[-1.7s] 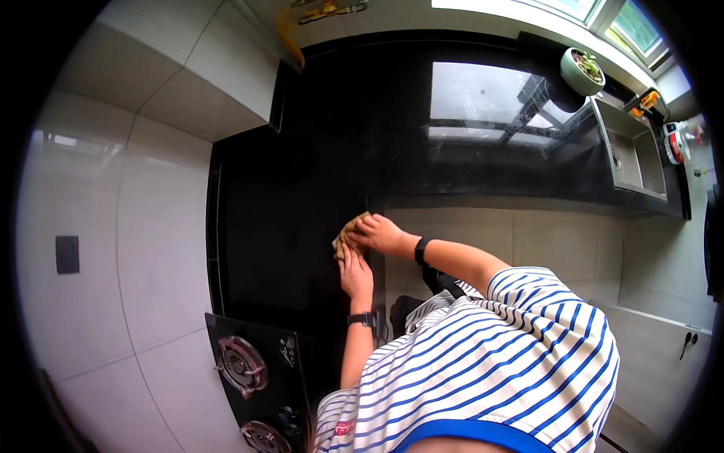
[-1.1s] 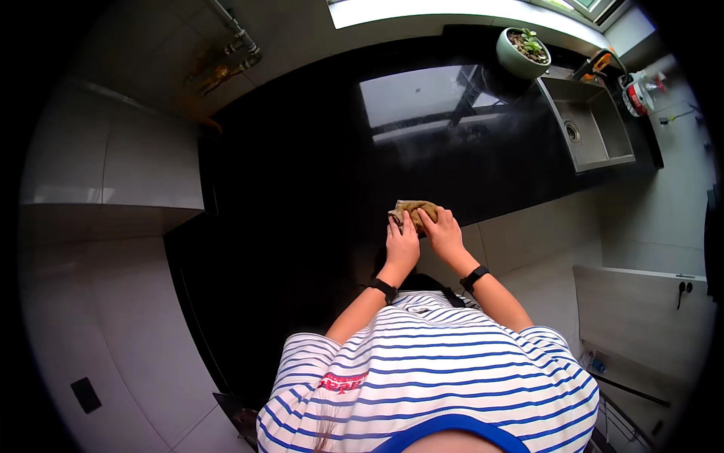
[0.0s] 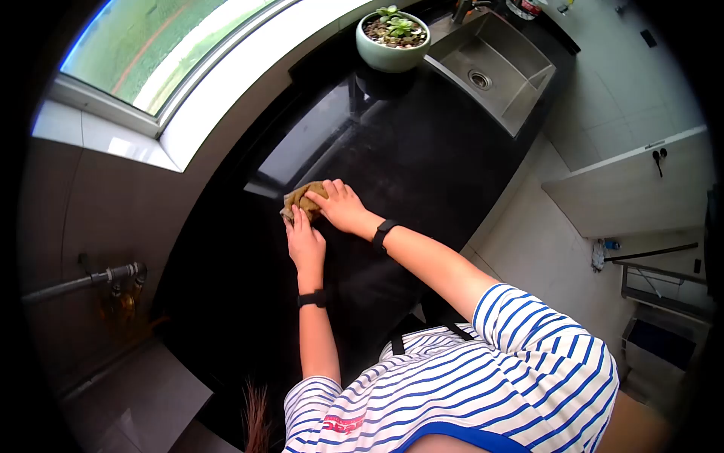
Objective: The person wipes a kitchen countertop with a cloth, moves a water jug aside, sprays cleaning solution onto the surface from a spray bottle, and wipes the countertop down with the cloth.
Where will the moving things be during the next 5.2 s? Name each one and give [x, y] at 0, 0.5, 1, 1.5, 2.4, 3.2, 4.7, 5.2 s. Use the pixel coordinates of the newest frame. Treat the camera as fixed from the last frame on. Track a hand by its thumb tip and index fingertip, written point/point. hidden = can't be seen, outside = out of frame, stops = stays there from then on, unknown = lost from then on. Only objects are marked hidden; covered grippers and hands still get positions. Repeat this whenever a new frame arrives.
brown cloth: [303, 200] [458, 178] [514, 148] [533, 123] [562, 72] [586, 63] [539, 40] [523, 26]
left hand: [313, 229]/[301, 209] [470, 215]/[451, 185] [516, 173]/[512, 156] [540, 135]/[535, 140] [570, 83]/[564, 79] [581, 56]/[578, 53] [545, 49]/[535, 38] [529, 36]/[518, 25]
right hand: [320, 211]/[307, 193] [467, 191]/[466, 173] [520, 156]/[517, 143] [539, 129]/[535, 120] [566, 79]/[562, 69] [580, 53]/[576, 47] [536, 45]/[529, 37] [522, 28]/[512, 21]

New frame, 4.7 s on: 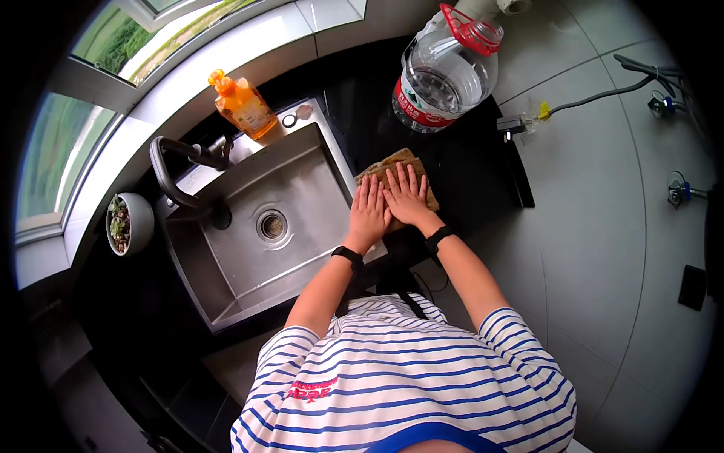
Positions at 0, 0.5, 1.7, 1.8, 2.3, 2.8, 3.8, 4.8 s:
brown cloth: [398, 185] [384, 148] [362, 134] [357, 126] [343, 98] [335, 88] [417, 211] [448, 157]
left hand: [390, 208]/[380, 183] [384, 170]/[368, 147] [359, 157]/[345, 139] [353, 147]/[340, 129] [339, 117]/[327, 101] [329, 102]/[319, 87] [404, 235]/[401, 213] [446, 161]/[437, 144]
right hand: [384, 193]/[387, 170] [374, 153]/[371, 134] [354, 146]/[350, 125] [348, 135]/[345, 115] [332, 106]/[330, 90] [324, 88]/[322, 76] [412, 226]/[417, 206] [439, 156]/[439, 137]

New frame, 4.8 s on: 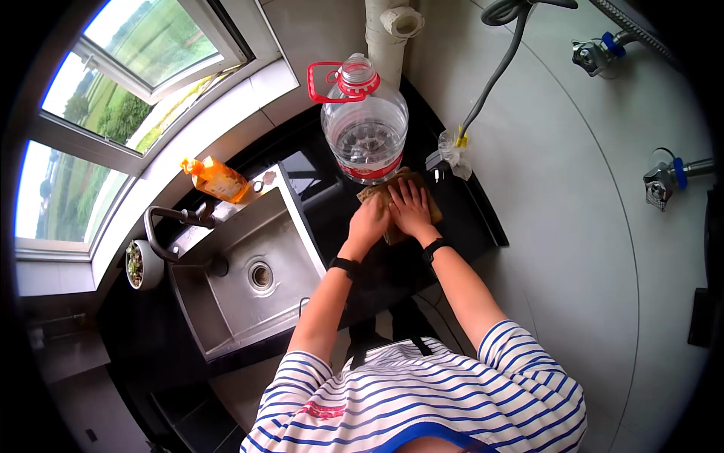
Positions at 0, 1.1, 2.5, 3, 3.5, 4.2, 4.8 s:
brown cloth: [400, 204] [406, 225] [386, 194] [359, 155] [344, 142] [331, 134] [383, 190]
clear water jug with red handle: [365, 128] [347, 165] [297, 185] stops
left hand: [386, 210]/[378, 194] [275, 134]/[280, 168] [402, 242]/[394, 221] [376, 202]/[363, 179] [371, 178]/[351, 162] [362, 160]/[335, 148] [404, 235]/[391, 218]
right hand: [391, 205]/[389, 185] [348, 210]/[393, 156] [395, 225]/[389, 204] [365, 181]/[356, 166] [352, 166]/[345, 150] [341, 148]/[333, 135] [395, 218]/[387, 200]

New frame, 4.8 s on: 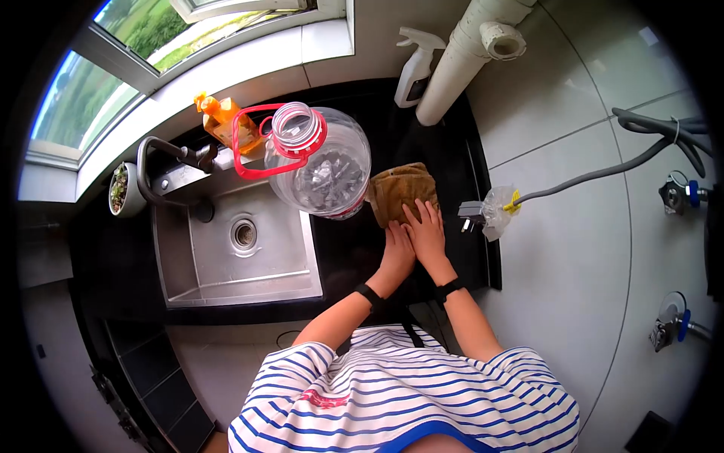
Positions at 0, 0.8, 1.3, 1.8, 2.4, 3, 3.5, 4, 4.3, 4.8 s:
brown cloth: [403, 194] [402, 245] [403, 248] [404, 247] [400, 260] [433, 149] [436, 143] [454, 245] [434, 252] [363, 215]
clear water jug with red handle: [319, 162] [326, 147] [342, 93] [347, 87] stops
left hand: [408, 246]/[401, 224] [360, 187]/[288, 175] [368, 132]/[299, 116] [372, 161]/[323, 128] [390, 294]/[399, 274] [428, 171]/[435, 156] [437, 163]/[441, 148] [444, 276]/[454, 260] [422, 283]/[432, 268] [352, 236]/[358, 222]
right hand: [405, 225]/[404, 205] [389, 264]/[402, 248] [390, 264]/[402, 250] [393, 268]/[399, 254] [398, 297]/[419, 276] [429, 173]/[455, 154] [440, 164]/[461, 144] [450, 274]/[473, 257] [431, 282]/[453, 262] [361, 235]/[376, 220]

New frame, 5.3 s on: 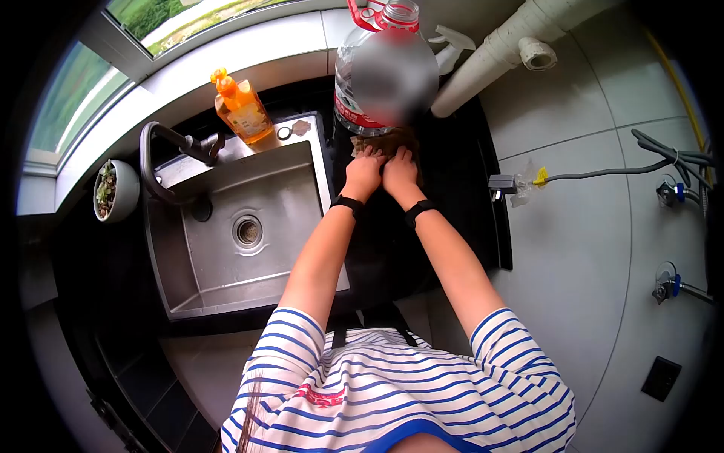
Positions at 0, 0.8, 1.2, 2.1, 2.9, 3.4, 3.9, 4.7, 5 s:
brown cloth: [385, 148] [380, 216] [378, 215] [377, 228] [381, 284] stops
white spray bottle: [448, 54] [447, 59] [443, 67] [468, 261] [461, 277] [437, 280] [443, 254] stops
left hand: [379, 168]/[384, 157] [363, 243]/[375, 227] [364, 241]/[374, 226] [366, 258]/[374, 245] [409, 296]/[398, 252] [415, 316]/[412, 291] [387, 285]/[383, 270] [375, 276]/[379, 268] [386, 289]/[389, 271]
right hand: [388, 170]/[396, 156] [434, 65]/[464, 54] [431, 57]/[450, 58] [547, 227]/[521, 202] [490, 279]/[494, 257] [450, 248]/[436, 218] [419, 204]/[419, 210] stops

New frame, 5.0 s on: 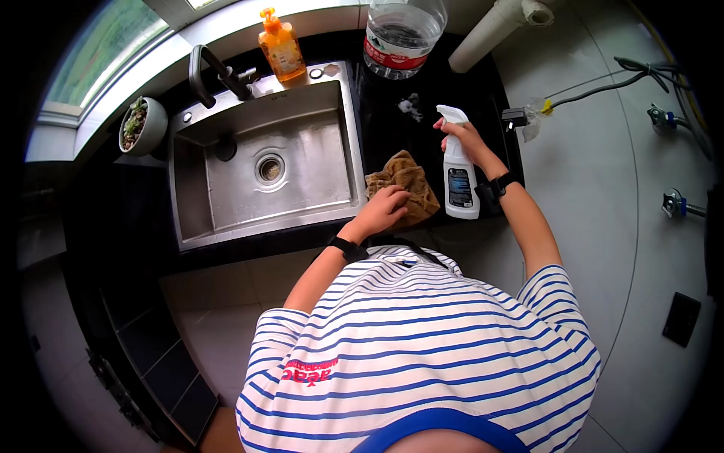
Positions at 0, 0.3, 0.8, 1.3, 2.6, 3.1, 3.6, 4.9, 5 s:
brown cloth: [403, 189] [405, 189] [405, 194] [368, 224] [145, 267] [126, 248] [97, 267] [91, 277] [92, 276]
white spray bottle: [458, 170] [456, 180] [457, 186] [420, 221] [160, 249] [132, 252] [101, 251] [94, 241] [94, 244]
left hand: [405, 211]/[409, 194] [400, 222]/[410, 200] [399, 216]/[406, 201] [374, 228]/[377, 220] [164, 260]/[163, 259] [143, 242]/[144, 239] [111, 262]/[110, 262] [107, 274]/[106, 273] [107, 275]/[106, 274]
right hand: [444, 125]/[440, 132] [439, 141]/[435, 144] [441, 149]/[432, 138] [397, 203]/[389, 186] [154, 244]/[146, 233] [130, 248]/[123, 236] [94, 239]/[93, 233] [81, 230]/[88, 226] [84, 235]/[88, 230]

